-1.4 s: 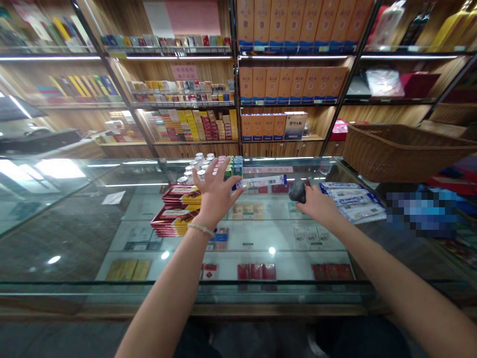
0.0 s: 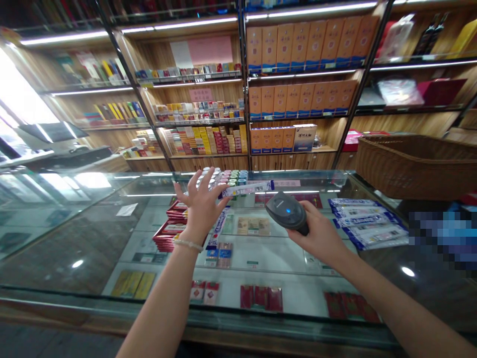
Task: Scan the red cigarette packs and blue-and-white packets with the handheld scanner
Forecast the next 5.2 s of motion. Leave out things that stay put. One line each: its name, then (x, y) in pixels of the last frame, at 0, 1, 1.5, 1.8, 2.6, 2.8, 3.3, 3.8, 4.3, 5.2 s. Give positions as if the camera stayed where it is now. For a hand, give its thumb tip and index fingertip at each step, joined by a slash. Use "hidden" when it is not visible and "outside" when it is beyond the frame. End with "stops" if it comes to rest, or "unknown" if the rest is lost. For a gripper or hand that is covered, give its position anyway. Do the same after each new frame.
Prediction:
dark gray handheld barcode scanner: (288, 213) (289, 214) (290, 215) (300, 205) (298, 212) (298, 212) (298, 212) (294, 224) stops
long blue-and-white packet: (248, 188) (248, 188) (248, 188) (248, 188) (249, 187) (250, 188) (250, 188) (252, 189) (258, 194) (265, 204)
left hand: (228, 196)/(227, 189) (228, 196)/(227, 189) (229, 195)/(228, 189) (229, 195)/(228, 189) (230, 194)/(229, 189) (230, 195)/(228, 188) (231, 194)/(229, 190) (232, 197)/(231, 192) (237, 202)/(237, 195) (246, 209)/(246, 204)
right hand: (290, 228)/(287, 221) (291, 229)/(287, 222) (292, 228)/(289, 216) (302, 216)/(307, 207) (301, 222)/(303, 213) (301, 223)/(303, 214) (290, 223)/(304, 210) (291, 214)/(301, 193) (282, 204)/(285, 187) (286, 206)/(285, 202)

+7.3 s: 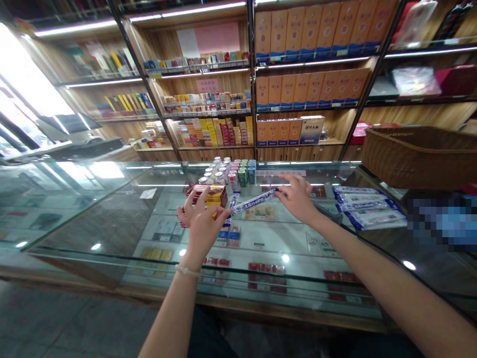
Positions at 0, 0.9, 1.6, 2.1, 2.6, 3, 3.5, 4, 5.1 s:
long blue-and-white packet: (254, 202) (230, 207) (229, 210) (231, 210) (233, 211) (233, 211) (234, 205) stops
left hand: (227, 210)/(224, 216) (218, 227)/(218, 235) (219, 228)/(218, 233) (221, 228)/(218, 233) (226, 228)/(224, 234) (228, 228)/(224, 225) (229, 227)/(225, 212) (239, 227)/(234, 208) (282, 190)/(281, 181)
right hand: (276, 192)/(276, 195) (238, 187)/(239, 186) (239, 192)/(237, 193) (240, 190)/(239, 192) (241, 191)/(240, 192) (240, 192)/(239, 191) (235, 194)/(232, 179) (243, 189)/(239, 175) (315, 184)/(311, 172)

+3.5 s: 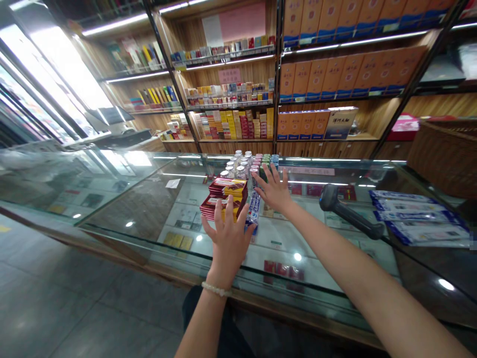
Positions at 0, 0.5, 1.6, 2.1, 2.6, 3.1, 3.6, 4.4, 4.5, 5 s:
long blue-and-white packet: hidden hidden hidden hidden hidden (408, 197) (408, 197) (407, 199) (408, 198) (388, 184)
left hand: (250, 222)/(246, 207) (259, 223)/(256, 203) (309, 189)/(308, 179) (309, 191)/(308, 180) (339, 185)/(337, 175) (383, 198)/(378, 186) (384, 208)/(375, 199) (382, 207)/(376, 205) (383, 205)/(377, 204) (360, 185)/(359, 183)
right hand: (256, 189)/(253, 173) (265, 185)/(261, 169) (351, 185)/(345, 170) (360, 186)/(355, 174) (401, 169)/(397, 159) (434, 189)/(427, 179) (439, 206)/(432, 197) (436, 208)/(428, 202) (438, 206)/(431, 201) (422, 188)/(420, 183)

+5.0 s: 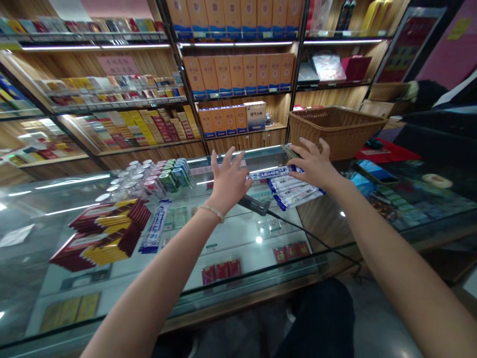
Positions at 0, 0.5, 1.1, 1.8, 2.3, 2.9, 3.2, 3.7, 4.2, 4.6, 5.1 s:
dark gray handheld barcode scanner: (252, 204) (252, 204) (252, 204) (252, 204) (252, 204) (252, 204) (252, 204) (252, 204) (252, 204) (252, 204) (236, 198)
long blue-and-white packet: (270, 173) (227, 181) (206, 189) (205, 192) (207, 199) (208, 201) (207, 200) (208, 200) (207, 191) stops
left hand: (250, 180)/(250, 178) (207, 191)/(207, 186) (183, 201)/(184, 195) (176, 200)/(180, 196) (176, 200)/(180, 207) (180, 201)/(183, 209) (193, 208)/(186, 204) (191, 208)/(190, 202) (184, 203)/(183, 198) stops
right hand: (290, 171)/(289, 167) (252, 179)/(250, 174) (231, 186)/(230, 181) (231, 189)/(231, 185) (232, 188)/(233, 191) (224, 200)/(225, 193) (224, 198)/(225, 191) (223, 200)/(225, 193) (228, 204)/(237, 167) (234, 211)/(246, 184) (238, 206)/(246, 198)

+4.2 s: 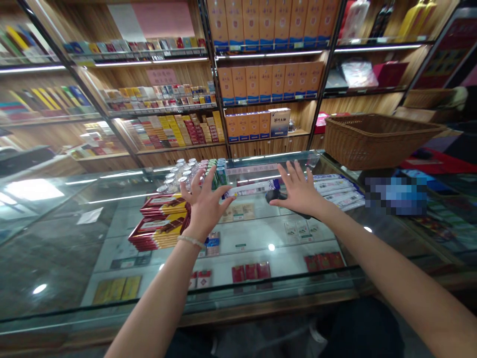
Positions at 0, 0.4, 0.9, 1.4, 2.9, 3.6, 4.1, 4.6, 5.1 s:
dark gray handheld barcode scanner: (274, 197) (274, 197) (274, 197) (277, 188) (261, 206) (262, 205) (272, 195) (276, 194) (277, 194)
long blue-and-white packet: (252, 187) (248, 185) (249, 185) (249, 184) (231, 176) stops
left hand: (231, 196)/(230, 191) (229, 194)/(227, 190) (230, 194)/(228, 190) (227, 194)/(225, 189) (214, 185)/(210, 184) unknown
right hand: (270, 201)/(279, 166) (273, 209)/(284, 183) (277, 205)/(283, 197) (278, 199)/(284, 191) (268, 224)/(263, 210) (268, 222)/(264, 208) (278, 206)/(279, 194) (280, 205)/(283, 194) (280, 204)/(284, 195)

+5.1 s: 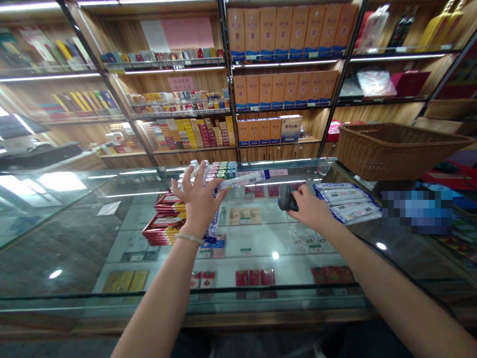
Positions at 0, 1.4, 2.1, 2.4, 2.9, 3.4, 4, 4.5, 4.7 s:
long blue-and-white packet: (244, 179) (245, 180) (249, 188) (250, 189) (252, 188) (251, 186) (253, 187) (255, 190) (255, 192)
left hand: (226, 186)/(222, 185) (226, 188)/(223, 185) (235, 197)/(231, 193) (238, 197)/(233, 194) (236, 194)/(233, 195) (232, 188)/(227, 196) (229, 191)/(226, 198) (221, 215)/(219, 218) (226, 217)/(222, 209)
right hand: (289, 209)/(293, 200) (263, 188)/(265, 164) (262, 192)/(262, 184) (266, 190)/(262, 185) (270, 184)/(268, 184) (269, 178)/(273, 180) (272, 177)/(273, 179) stops

